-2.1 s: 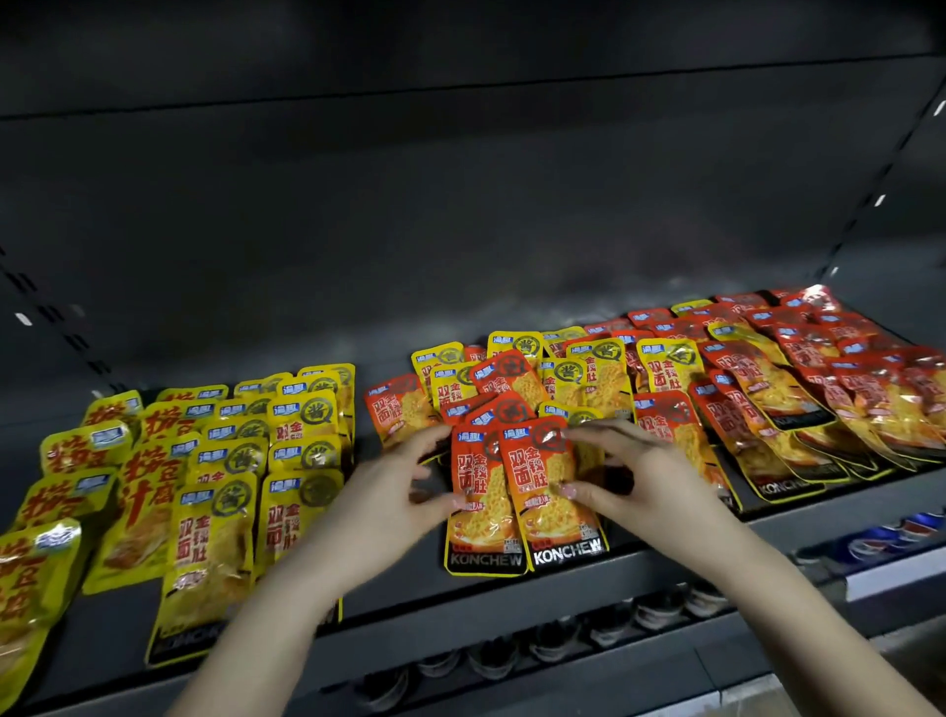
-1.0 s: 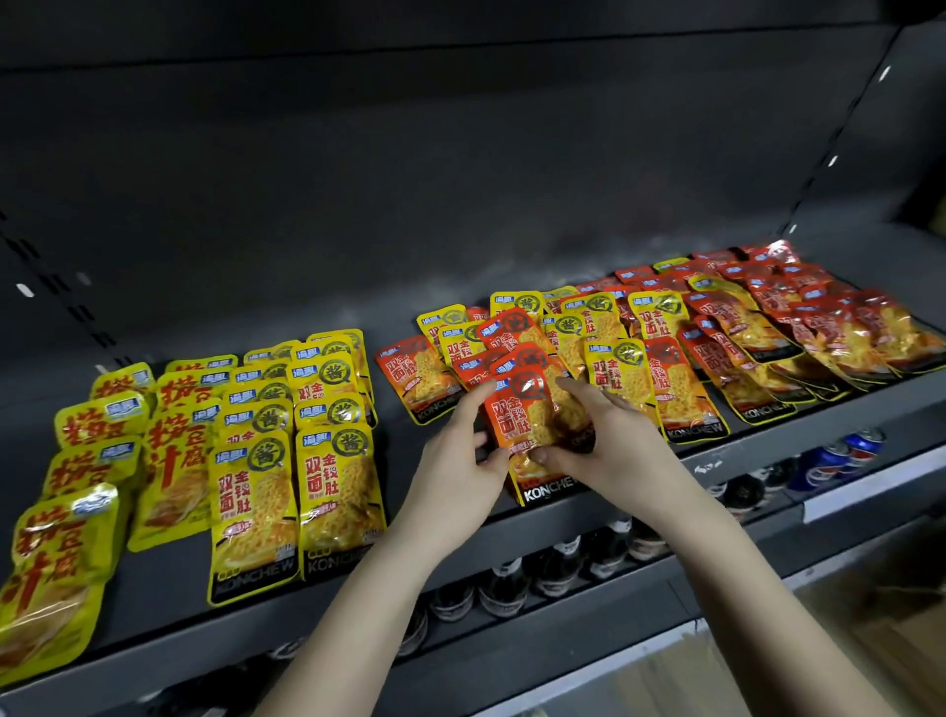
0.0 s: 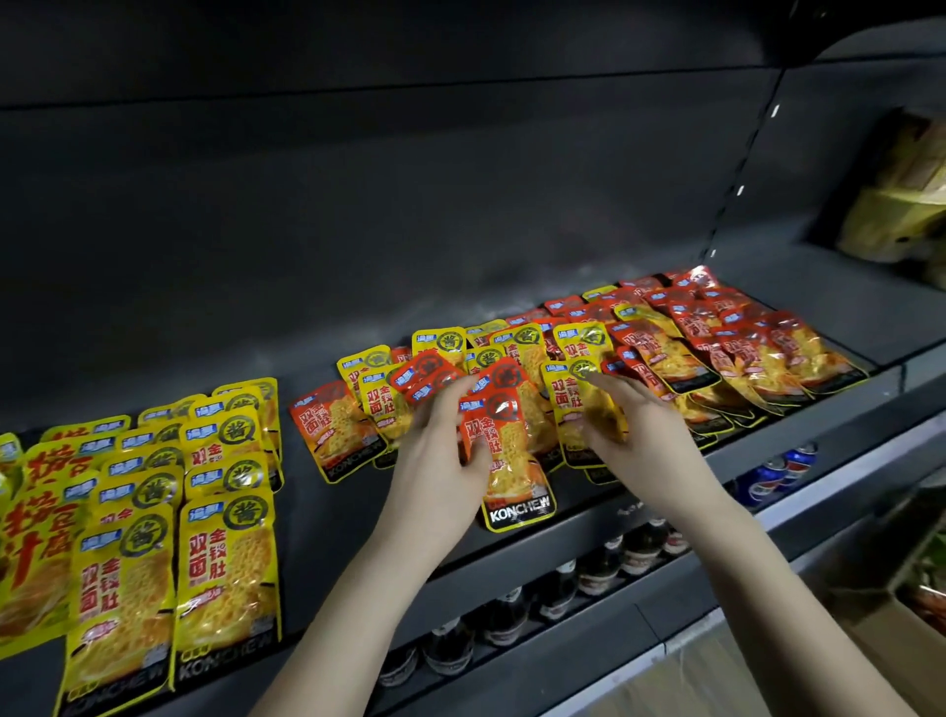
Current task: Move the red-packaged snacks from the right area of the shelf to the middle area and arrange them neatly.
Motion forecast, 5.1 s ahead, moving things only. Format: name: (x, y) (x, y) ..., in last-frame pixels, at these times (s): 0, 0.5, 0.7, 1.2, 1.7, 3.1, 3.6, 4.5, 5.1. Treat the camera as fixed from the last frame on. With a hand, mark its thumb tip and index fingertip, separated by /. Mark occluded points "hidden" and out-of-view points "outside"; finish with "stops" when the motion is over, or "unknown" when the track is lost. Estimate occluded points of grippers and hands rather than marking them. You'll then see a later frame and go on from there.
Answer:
yellow snack packet: (581, 409) (613, 387) (613, 375) (439, 383) (311, 497) (346, 511) stops
red snack packet: (337, 430) (337, 430) (337, 430) (337, 430) (337, 430) (326, 421) (330, 394) (575, 359) (578, 380)
left hand: (484, 434)/(481, 367) (587, 414)/(576, 356) (591, 402)/(582, 343) (445, 400)/(430, 339) (340, 490)/(325, 435) (302, 384)/(320, 364) (319, 333)/(321, 332) (551, 318)/(562, 299) (447, 332)/(454, 320)
right hand: (573, 419)/(582, 366) (588, 425)/(591, 366) (595, 410)/(596, 360) (461, 404)/(451, 351) (349, 497)/(335, 442) (343, 441)/(333, 397) (337, 397)/(333, 351) (583, 349)/(569, 318) (504, 353)/(489, 328)

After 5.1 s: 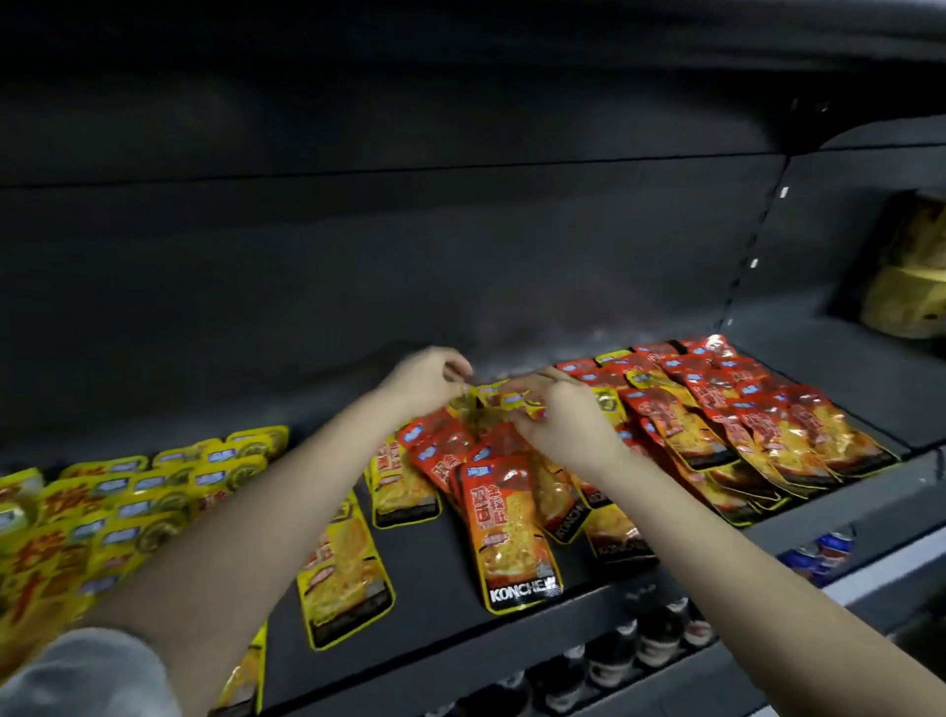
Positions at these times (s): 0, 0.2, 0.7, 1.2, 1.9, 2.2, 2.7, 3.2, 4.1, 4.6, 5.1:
yellow snack packet: (341, 574) (341, 574) (341, 574) (341, 574) (341, 574) (341, 574) (348, 573) (325, 485) (302, 498) (300, 517) (291, 531)
yellow snack packet: (374, 426) (374, 426) (374, 426) (384, 437) (319, 459) (315, 461) (312, 435) stops
yellow snack packet: (401, 480) (401, 480) (409, 473) (426, 468) (400, 458) (388, 467) (388, 467) (388, 467) (388, 467) (381, 485) (393, 482)
left hand: (462, 389)/(470, 378) (360, 396)/(375, 388) (348, 435)/(348, 405) (368, 432)/(361, 393) (299, 435)/(299, 401) (312, 447)/(313, 426) (335, 547)/(342, 486) (317, 460)/(326, 408) (309, 512)/(320, 443) (333, 494)/(350, 435) (405, 512)/(384, 423)
right hand: (516, 415)/(503, 388) (428, 423)/(412, 404) (405, 451)/(373, 423) (420, 443)/(392, 427) (344, 479)/(319, 463) (324, 506)/(316, 468) (332, 551)/(332, 470) (328, 468)/(325, 405) (323, 488)/(333, 477) (399, 514)/(399, 482) (410, 495)/(418, 489)

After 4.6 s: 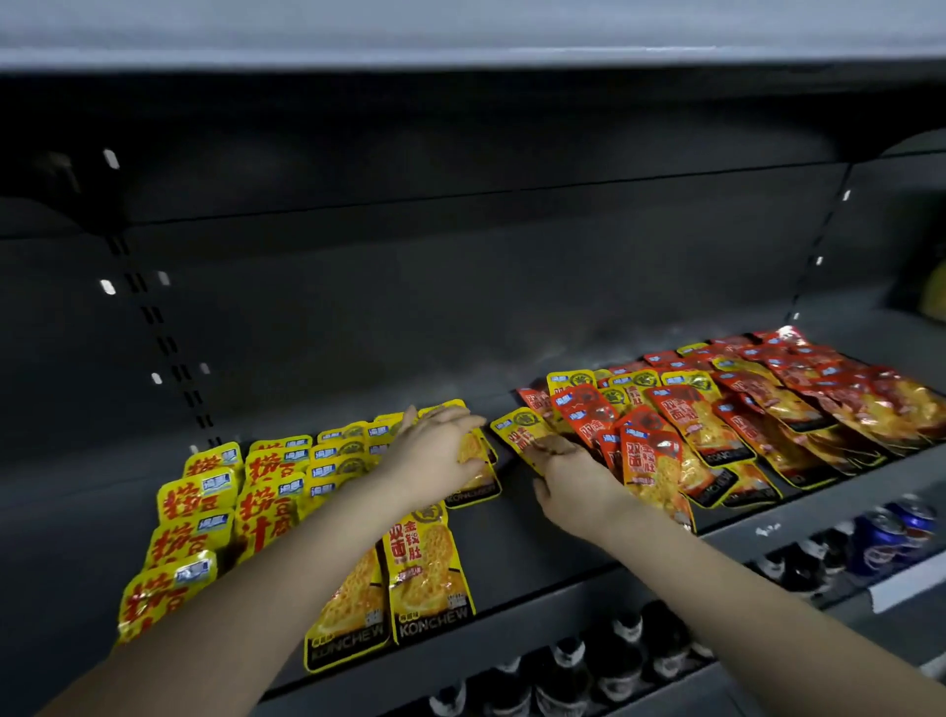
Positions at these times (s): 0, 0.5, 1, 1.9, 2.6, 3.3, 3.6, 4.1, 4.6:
yellow snack packet: (532, 441) (539, 442) (522, 446) (482, 473) (496, 458) stops
yellow snack packet: (572, 383) (572, 383) (572, 383) (572, 383) (572, 383) (571, 374) (530, 389) (486, 430) (483, 492)
left hand: (484, 453)/(488, 407) (540, 471)/(504, 401) (501, 444)/(494, 363) (473, 474)/(438, 413) (535, 400)/(527, 368) (555, 378)/(541, 369) (507, 369)/(499, 364) (457, 409)/(443, 397) (451, 466)/(437, 436)
right hand: (536, 472)/(526, 449) (546, 455)/(545, 453) (530, 436)/(524, 390) (479, 472)/(473, 418) (578, 436)/(556, 397) (607, 430)/(578, 395) (602, 427)/(579, 397) (493, 417)/(495, 391) (491, 477)/(489, 464)

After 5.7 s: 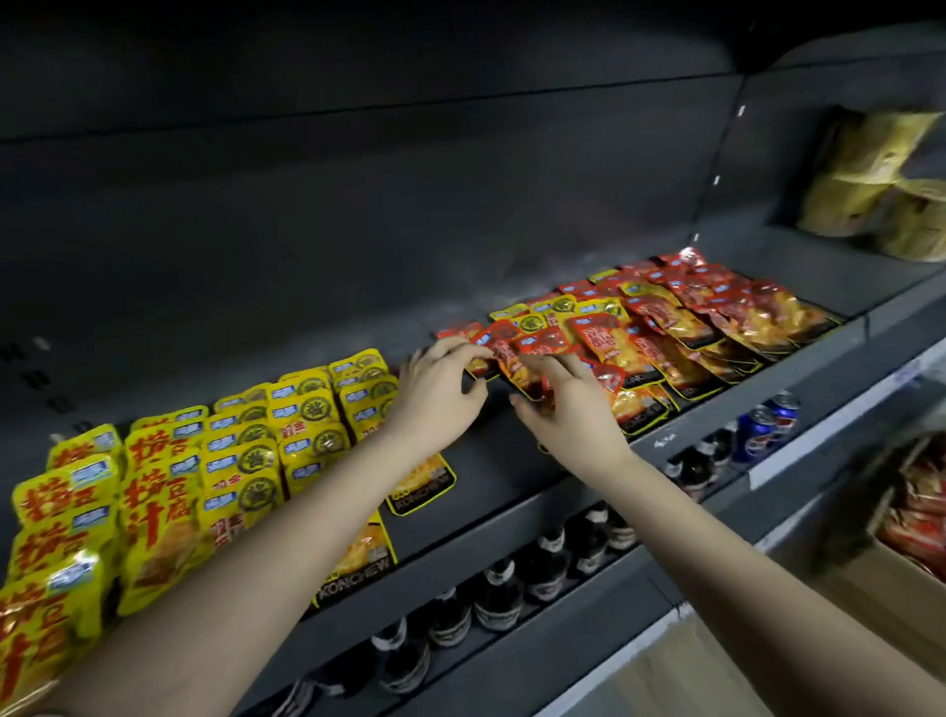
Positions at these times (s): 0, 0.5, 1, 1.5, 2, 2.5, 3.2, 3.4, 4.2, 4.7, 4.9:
yellow snack packet: (554, 308) (554, 308) (550, 316) (553, 315) (537, 263) (433, 350) (406, 453) (409, 469) (411, 489) (410, 478) (410, 478)
left hand: (479, 380)/(490, 353) (555, 321)/(559, 297) (543, 305)/(537, 291) (538, 295)/(543, 294) (509, 227)/(499, 211) (391, 303)/(391, 284) (355, 402)/(363, 390) (363, 425)/(368, 410) (375, 458)/(374, 429) (472, 385)/(480, 365) (517, 362)/(526, 343)
right hand: (513, 397)/(520, 356) (599, 335)/(591, 317) (583, 308)/(565, 288) (566, 298)/(549, 280) (542, 262)/(532, 236) (437, 346)/(419, 279) (410, 452)/(386, 370) (412, 473)/(388, 393) (417, 488)/(408, 434) (525, 412)/(516, 379) (567, 389)/(553, 358)

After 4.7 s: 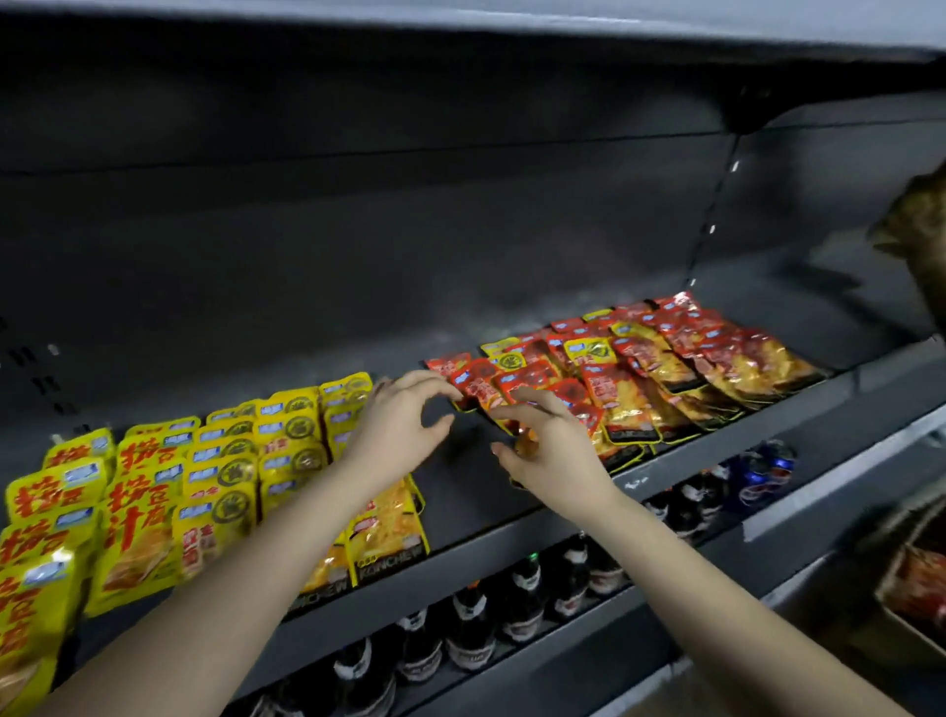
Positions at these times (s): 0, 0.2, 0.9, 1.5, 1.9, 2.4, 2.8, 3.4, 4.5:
yellow snack packet: (590, 353) (590, 353) (591, 349) (593, 328) (547, 311) (439, 379) (416, 391) (396, 388) (450, 354)
left hand: (449, 416)/(458, 396) (496, 395)/(506, 378) (570, 348)/(563, 326) (542, 305)/(545, 309) (483, 283)/(482, 280) (411, 384)/(393, 341) (412, 414)/(390, 364) (404, 404)/(384, 366) (489, 359)/(485, 354)
right hand: (496, 446)/(491, 412) (540, 425)/(530, 394) (605, 344)/(593, 318) (592, 335)/(575, 297) (540, 331)/(518, 285) (438, 409)/(408, 357) (431, 412)/(406, 402) (425, 419)/(400, 396) (507, 359)/(495, 340)

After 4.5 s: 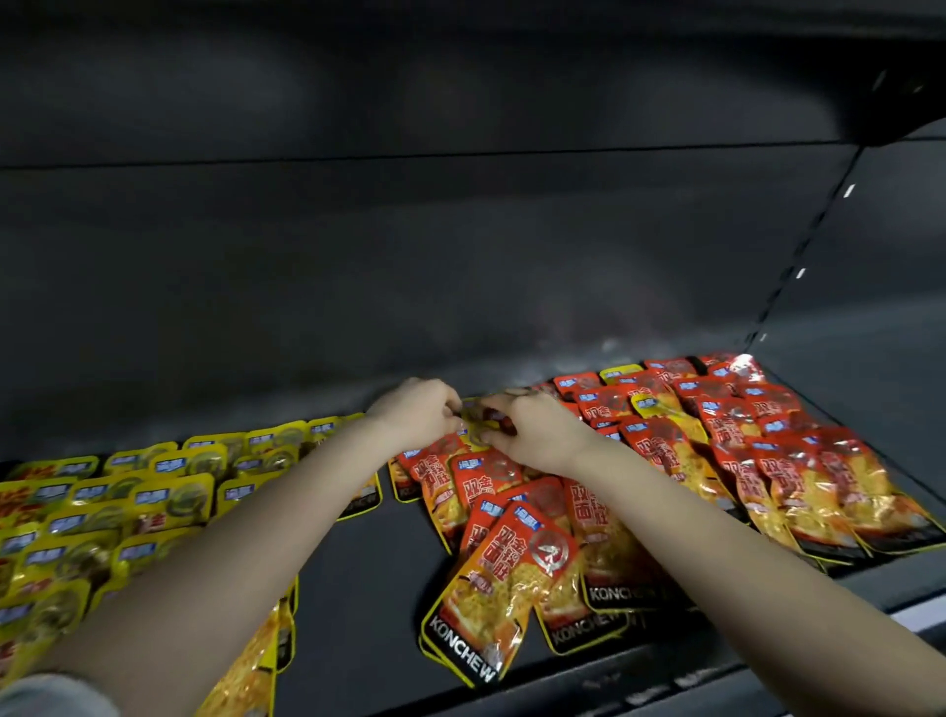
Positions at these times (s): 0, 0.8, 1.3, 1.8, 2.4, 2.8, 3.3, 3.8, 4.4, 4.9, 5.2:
yellow snack packet: (473, 429) (497, 372) (351, 471) (333, 517) (317, 528) (332, 527) (332, 527) (332, 527) (332, 527) (332, 527) hidden
yellow snack packet: (481, 408) (481, 408) (481, 408) (481, 408) (481, 408) (481, 408) (492, 417) (493, 403) (362, 430) (343, 547) (349, 545)
left hand: (462, 421)/(462, 411) (461, 314)/(462, 306) (330, 402)/(335, 389) (327, 448)/(334, 430) (330, 442)/(341, 414) (416, 411)/(434, 396) (476, 409)/(489, 384) (474, 393)/(477, 369) (321, 397)/(319, 369) (305, 505)/(303, 467) (328, 526)/(322, 472)
right hand: (481, 429)/(474, 398) (506, 355)/(499, 324) (370, 444)/(362, 393) (354, 508)/(368, 482) (345, 498)/(354, 470) (452, 443)/(454, 424) (505, 434)/(505, 421) (513, 417)/(514, 385) (378, 418)/(372, 369) (342, 500)/(335, 438) (343, 516)/(333, 457)

